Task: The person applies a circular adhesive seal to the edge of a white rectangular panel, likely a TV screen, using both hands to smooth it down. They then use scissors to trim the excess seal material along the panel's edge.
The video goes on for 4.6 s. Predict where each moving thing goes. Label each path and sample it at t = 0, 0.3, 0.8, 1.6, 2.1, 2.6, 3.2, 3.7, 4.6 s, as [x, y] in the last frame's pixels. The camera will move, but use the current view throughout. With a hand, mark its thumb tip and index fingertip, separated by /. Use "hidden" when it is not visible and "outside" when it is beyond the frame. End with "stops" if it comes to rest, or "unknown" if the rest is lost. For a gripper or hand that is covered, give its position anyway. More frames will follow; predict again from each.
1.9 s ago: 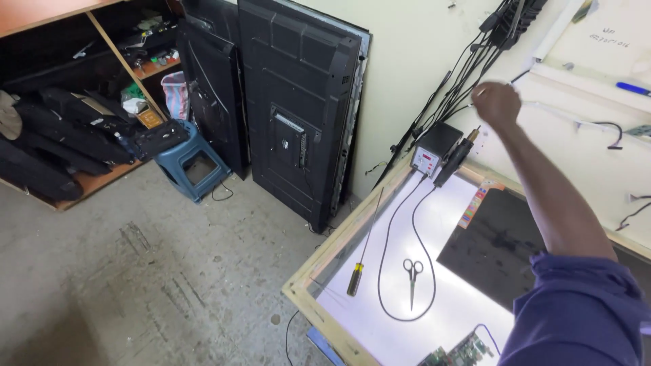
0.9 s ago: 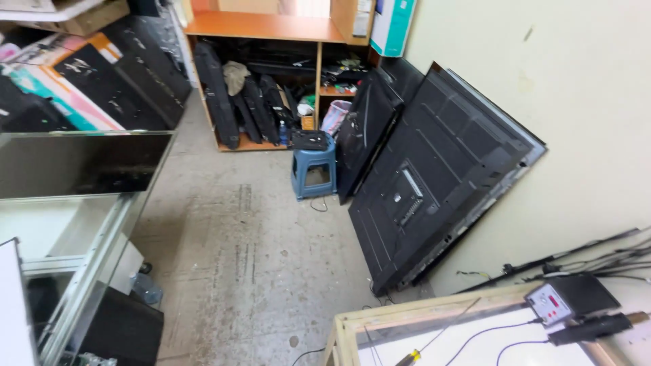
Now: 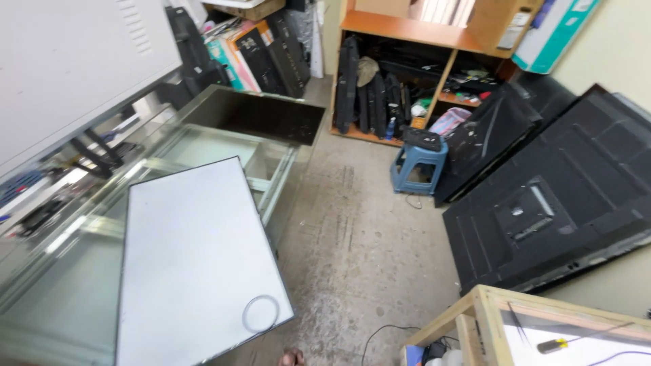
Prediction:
thin roll of adhesive tape: [260, 313] [260, 313] [260, 313] [261, 310] [251, 311] [255, 317] [245, 311] stops
scissors with black and yellow handles: hidden [295, 361] [330, 337] [289, 354] [268, 362] outside [256, 352] [250, 349] [257, 349]
left hand: [319, 331]/[328, 330] outside/[298, 346] [278, 326]/[278, 318] [254, 330]/[255, 328] [249, 332]/[250, 332] [251, 344]/[255, 343] [243, 337]/[250, 331] stops

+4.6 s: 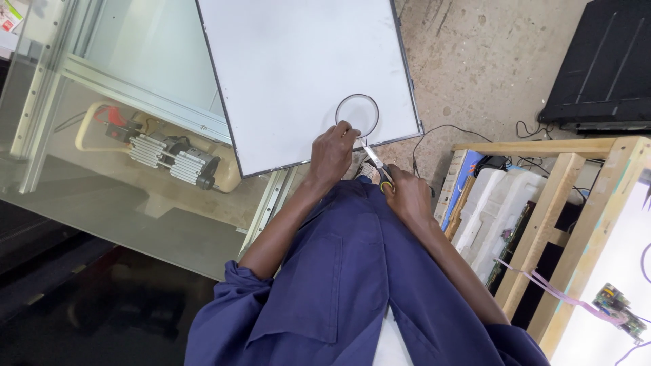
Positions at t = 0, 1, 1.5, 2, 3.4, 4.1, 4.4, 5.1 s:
white rectangular panel with black frame: [307, 66] [307, 66] [307, 66] [307, 66] [307, 66] [307, 66] [303, 21] outside
thin roll of adhesive tape: [357, 116] [259, 131] [274, 129] [369, 160] [523, 269] [412, 165] [383, 144] [461, 147]
scissors with black and yellow handles: [378, 165] [358, 156] [358, 164] [450, 181] outside hidden hidden hidden
left hand: [350, 140]/[358, 136] [273, 152]/[275, 144] [288, 154]/[289, 146] [373, 181]/[371, 174] [511, 269]/[512, 269] [290, 141]/[264, 124] [257, 137]/[244, 132] [348, 164]/[356, 162]
right hand: [385, 188]/[389, 169] [364, 175]/[366, 152] [362, 178]/[364, 142] [415, 188]/[421, 178] [543, 298]/[564, 287] [419, 150]/[405, 142] [389, 134]/[388, 124] [464, 136]/[460, 128]

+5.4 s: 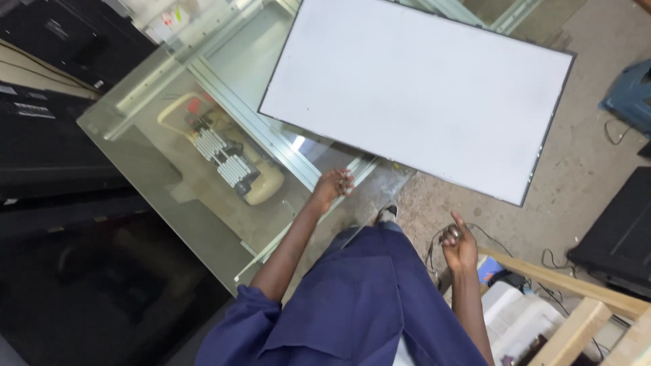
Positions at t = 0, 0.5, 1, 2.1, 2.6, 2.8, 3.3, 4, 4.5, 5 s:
white rectangular panel with black frame: [417, 86] [434, 90] [428, 81] [420, 90] [404, 73] [407, 70] [405, 68] [402, 111] stops
thin roll of adhesive tape: [451, 236] [482, 198] [486, 178] [437, 180] [471, 130] [459, 148] [465, 135] [441, 149] [413, 184] [398, 193]
left hand: [345, 175]/[350, 173] [335, 151]/[338, 155] [366, 177]/[370, 180] [311, 191]/[304, 192] [338, 196]/[334, 189] [320, 172]/[318, 171] [336, 180]/[343, 190] [390, 186]/[392, 184] [395, 179]/[393, 171] [376, 184]/[377, 180]
right hand: [460, 221]/[455, 213] [484, 183]/[485, 189] [491, 166]/[491, 160] [440, 168]/[441, 164] [477, 126]/[475, 119] [468, 137]/[470, 125] [470, 120]/[476, 123] [450, 137]/[444, 120] [418, 174]/[416, 156] [393, 189]/[392, 183]

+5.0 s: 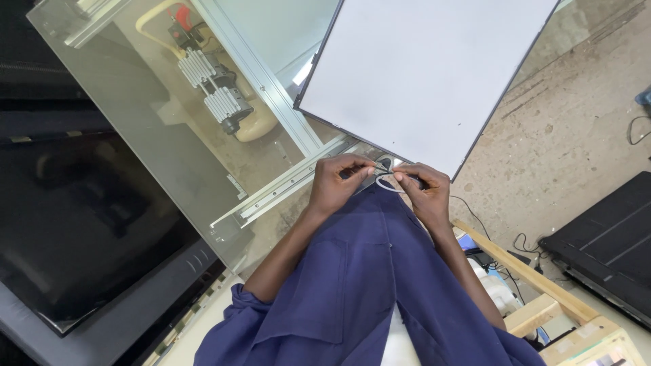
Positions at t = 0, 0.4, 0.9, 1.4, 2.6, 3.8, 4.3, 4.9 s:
thin roll of adhesive tape: [395, 182] [379, 185] [369, 161] [363, 153] [365, 152] [366, 154] [365, 154] [371, 154]
left hand: [372, 168]/[375, 163] [352, 170]/[357, 167] [332, 144]/[336, 139] [335, 133]/[340, 132] [342, 132]/[342, 134] [333, 125]/[343, 132] [336, 125]/[344, 133] [336, 132]/[341, 137]
right hand: [389, 175]/[391, 168] [373, 185]/[372, 179] [362, 148]/[362, 147] [358, 136]/[358, 134] [357, 136]/[357, 136] [358, 136]/[358, 136] [357, 137]/[357, 138] [366, 141]/[363, 136]

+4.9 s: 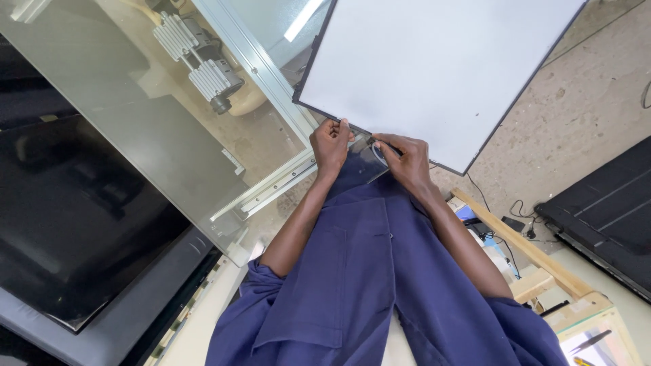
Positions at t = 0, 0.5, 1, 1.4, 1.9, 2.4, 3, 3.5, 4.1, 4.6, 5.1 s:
white rectangular panel with black frame: [435, 63] [435, 63] [435, 63] [435, 63] [435, 63] [435, 63] [435, 63] [448, 63] outside outside outside
left hand: [342, 124]/[348, 129] [342, 124]/[348, 129] [344, 123]/[348, 129] [343, 122]/[348, 128] [344, 123]/[349, 128] [344, 124]/[349, 129] [342, 121]/[350, 126] [407, 145]/[403, 143] [411, 144]/[405, 142] [397, 133]/[393, 129] [373, 125]/[368, 119]
right hand: [377, 141]/[373, 134] [424, 165]/[410, 159] [438, 171]/[416, 156] [436, 173]/[416, 154] [437, 173]/[416, 154] [437, 172]/[417, 155] [437, 171]/[416, 152] [432, 166]/[414, 148] [427, 164]/[428, 167] [425, 154]/[417, 149] [420, 167]/[428, 163]

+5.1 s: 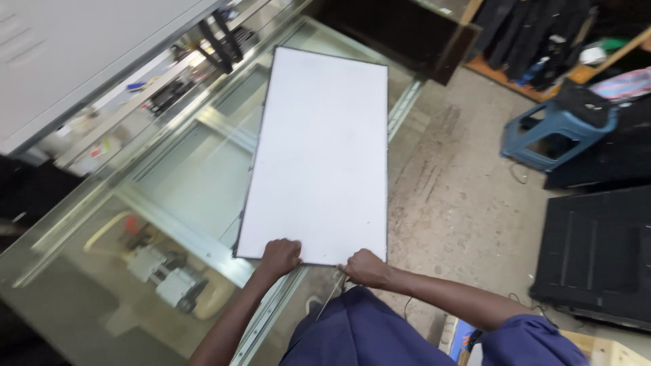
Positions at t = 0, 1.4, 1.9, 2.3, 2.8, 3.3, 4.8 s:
white rectangular panel with black frame: [320, 150] [322, 182] [315, 199] stops
left hand: [300, 259]/[294, 256] [273, 258]/[268, 256] [337, 270]/[340, 273] [334, 267]/[339, 272] [332, 268]/[337, 272] [333, 269]/[338, 271] [344, 269]/[346, 274]
right hand: [348, 275]/[353, 270] [354, 271]/[343, 267] [356, 274]/[341, 267] [367, 280]/[359, 260] [374, 284]/[375, 259] [370, 284]/[367, 272] [372, 275]/[368, 273]

